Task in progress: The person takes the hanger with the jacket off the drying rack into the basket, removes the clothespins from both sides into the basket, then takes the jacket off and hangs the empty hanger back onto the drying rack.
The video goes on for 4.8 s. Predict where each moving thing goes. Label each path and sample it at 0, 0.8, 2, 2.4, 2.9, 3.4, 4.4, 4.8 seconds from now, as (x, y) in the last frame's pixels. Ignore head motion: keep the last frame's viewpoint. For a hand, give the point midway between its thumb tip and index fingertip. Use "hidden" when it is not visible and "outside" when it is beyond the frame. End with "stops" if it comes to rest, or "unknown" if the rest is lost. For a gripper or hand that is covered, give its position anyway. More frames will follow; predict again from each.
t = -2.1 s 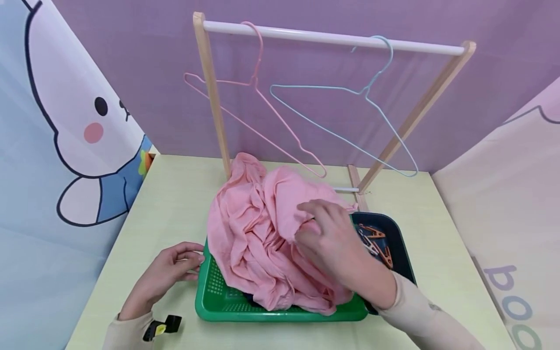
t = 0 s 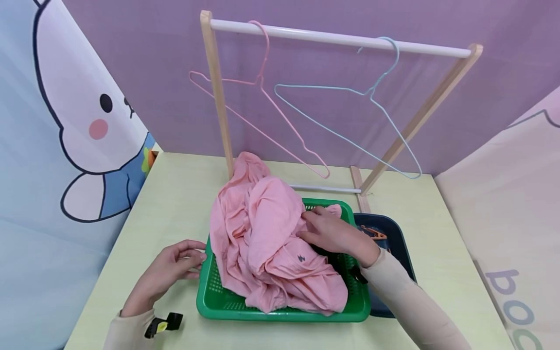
right hand: (298, 224) (302, 266) (270, 242) (284, 231) (278, 176) (271, 195) (289, 275) (287, 274)

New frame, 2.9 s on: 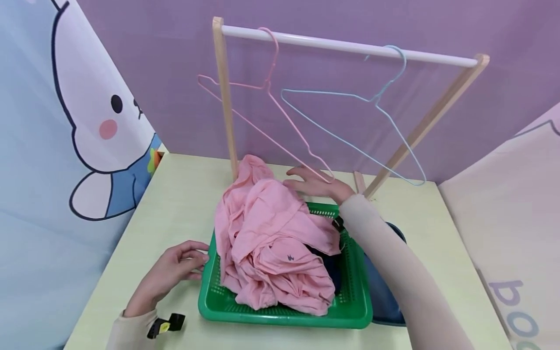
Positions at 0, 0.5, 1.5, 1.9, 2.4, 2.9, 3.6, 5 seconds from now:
right hand: (282, 179) (275, 198) (291, 278) (290, 277) (300, 236) (296, 206) (302, 208) unknown

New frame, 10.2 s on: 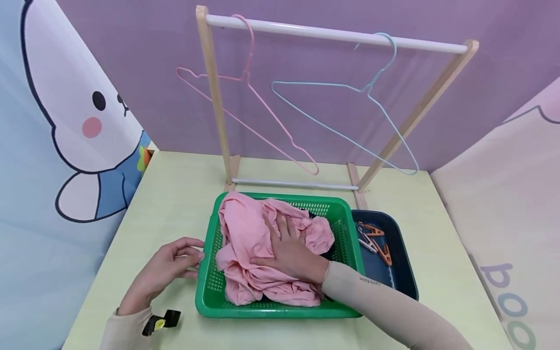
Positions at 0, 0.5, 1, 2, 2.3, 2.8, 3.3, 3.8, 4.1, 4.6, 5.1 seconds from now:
pink jacket: (270, 249) (272, 249) (272, 251) (278, 249) (280, 250) (279, 249) (279, 253) (280, 253) (280, 253) (275, 253) hidden
right hand: (257, 237) (263, 232) (242, 226) (235, 264) (240, 266) (233, 260) (252, 238) (301, 229) (293, 233) (274, 249) unknown

